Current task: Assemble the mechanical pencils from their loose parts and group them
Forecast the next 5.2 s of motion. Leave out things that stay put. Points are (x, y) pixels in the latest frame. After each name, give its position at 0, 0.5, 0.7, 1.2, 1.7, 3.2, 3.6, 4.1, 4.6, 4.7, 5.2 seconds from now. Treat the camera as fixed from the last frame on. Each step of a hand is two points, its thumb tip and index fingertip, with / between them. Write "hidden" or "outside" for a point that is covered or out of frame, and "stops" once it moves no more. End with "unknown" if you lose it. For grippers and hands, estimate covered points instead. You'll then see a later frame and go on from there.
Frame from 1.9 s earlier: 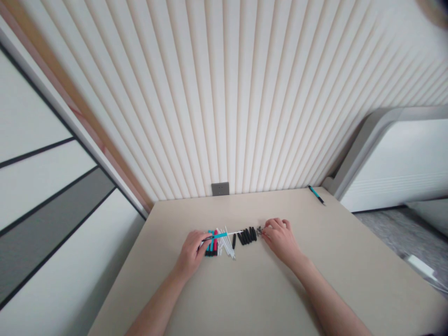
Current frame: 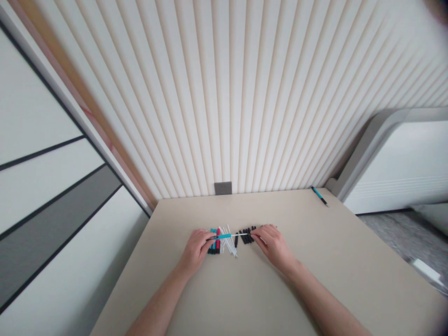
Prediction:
teal mechanical pencil barrel: (223, 237) (223, 237) (224, 237) (223, 237) (225, 240) (220, 234) (222, 237) (227, 242) (229, 244) (228, 242) (229, 246)
black pencil grip: (236, 241) (236, 241) (236, 241) (236, 241) (236, 241) (257, 230) (254, 235) (245, 242) (242, 243) (242, 241) (242, 245)
left hand: (213, 241)/(216, 237) (214, 242)/(216, 237) (214, 242)/(216, 238) (213, 242)/(216, 238) (215, 244)/(218, 240) (211, 239)/(213, 235) (213, 241)/(215, 237) (218, 245)/(220, 243) stops
right hand: (254, 237)/(251, 236) (253, 238)/(250, 238) (253, 238)/(250, 237) (253, 238)/(250, 237) (248, 242)/(243, 240) (256, 235)/(253, 231) (253, 238)/(249, 234) (246, 244)/(242, 240) (245, 245)/(241, 239) (245, 247)/(240, 237) (246, 244)/(242, 249)

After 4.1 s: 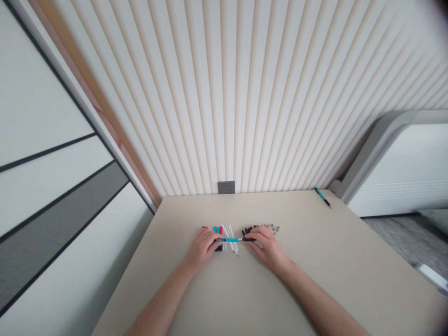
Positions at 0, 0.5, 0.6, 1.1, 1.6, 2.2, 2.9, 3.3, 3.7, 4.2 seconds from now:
right hand: (249, 242)/(245, 238) (248, 243)/(244, 237) (248, 245)/(244, 235) (249, 242)/(245, 247) (251, 239)/(249, 245) (249, 241)/(247, 240) (249, 245)/(243, 240) (247, 248)/(245, 246) (250, 245)/(249, 249) (251, 242)/(247, 241)

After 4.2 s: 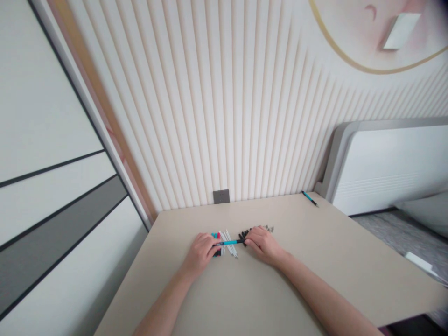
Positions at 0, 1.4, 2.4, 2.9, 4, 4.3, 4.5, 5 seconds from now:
teal mechanical pencil barrel: (229, 243) (223, 237) (226, 239) (221, 234) (223, 237) stops
black pencil grip: (241, 241) (235, 233) (237, 237) (232, 231) (235, 234) (238, 237) stops
silver metal pencil tip: hidden (249, 232) (256, 212) hidden (255, 222) (244, 237) stops
left hand: (221, 246)/(222, 244) (214, 242)/(215, 238) (217, 243)/(218, 241) (211, 240)/(213, 238) (215, 241)/(216, 239) stops
right hand: (248, 240)/(244, 242) (251, 233)/(249, 233) (249, 231)/(244, 232) unknown

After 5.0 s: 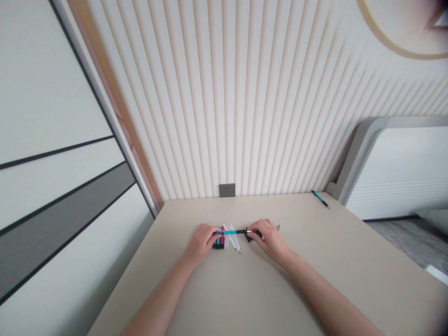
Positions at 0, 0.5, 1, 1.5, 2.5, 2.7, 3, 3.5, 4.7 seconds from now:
teal mechanical pencil barrel: (229, 232) (230, 234) (230, 233) (230, 234) (233, 229) (233, 231) (234, 229) (234, 229) (246, 215)
black pencil grip: (242, 231) (242, 234) (241, 233) (242, 234) (246, 229) (246, 230) (247, 228) (246, 228) (257, 216)
left hand: (219, 235)/(221, 234) (220, 236)/(221, 235) (220, 236)/(222, 235) (220, 236)/(222, 235) (216, 233)/(216, 235) (217, 234)/(216, 239) (217, 234)/(215, 238) (218, 234)/(215, 237) (214, 231)/(216, 224)
right hand: (250, 233)/(249, 235) (248, 237)/(246, 235) (249, 234)/(248, 239) (249, 235)/(246, 234) (250, 233)/(246, 231) (250, 233)/(246, 231) (251, 231)/(248, 229) (250, 231)/(247, 230) (263, 217)/(261, 217)

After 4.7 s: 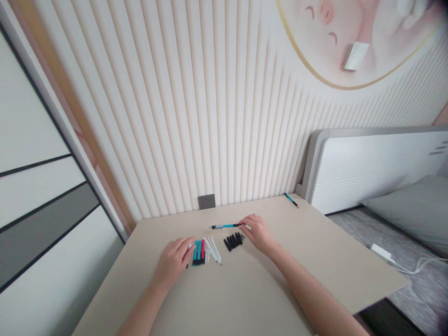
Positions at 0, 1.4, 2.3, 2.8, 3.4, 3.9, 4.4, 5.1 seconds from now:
teal mechanical pencil barrel: (226, 226) (288, 199) stops
black pencil grip: (237, 225) (292, 204) stops
left hand: (194, 248)/(196, 240) (197, 249)/(201, 245) (197, 249)/(200, 243) (197, 248)/(201, 243) (197, 249)/(200, 244) (194, 250)/(199, 244) (194, 269)/(196, 245) (199, 274)/(201, 245)
right hand: (241, 226)/(239, 225) (295, 208)/(296, 210) (296, 207)/(297, 209) (298, 208)/(299, 210) (302, 209)/(301, 210) (296, 204)/(295, 203) (229, 236)/(224, 236) (225, 251)/(220, 251)

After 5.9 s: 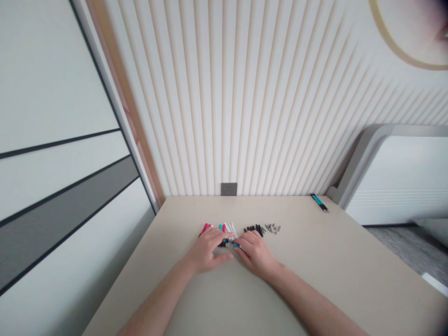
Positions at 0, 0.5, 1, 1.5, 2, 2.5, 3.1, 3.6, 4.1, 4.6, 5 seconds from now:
teal mechanical pencil barrel: (232, 245) (230, 241) (224, 229) (225, 230) (224, 231) (229, 235) (230, 235) (222, 222) (226, 229) (226, 229) (221, 223)
thin white lead tube: hidden hidden hidden hidden hidden hidden hidden (237, 236) (237, 236) (240, 233) (241, 224)
left hand: (232, 256)/(235, 237) (225, 245)/(228, 240) (217, 233)/(217, 231) (217, 234)/(218, 232) (217, 234)/(219, 232) (220, 237)/(222, 235) (222, 238)/(223, 236) (217, 228)/(218, 227) (219, 233)/(220, 230) (219, 233)/(220, 231) (213, 227)/(215, 226)
right hand: (236, 249)/(232, 244) (237, 245)/(232, 241) (236, 243)/(232, 240) (233, 248)/(231, 247) (240, 239)/(239, 240) (242, 236)/(241, 237) (241, 237)/(240, 238) (244, 236)/(240, 236) (242, 244)/(241, 245) (248, 236)/(247, 241) (255, 229)/(254, 232)

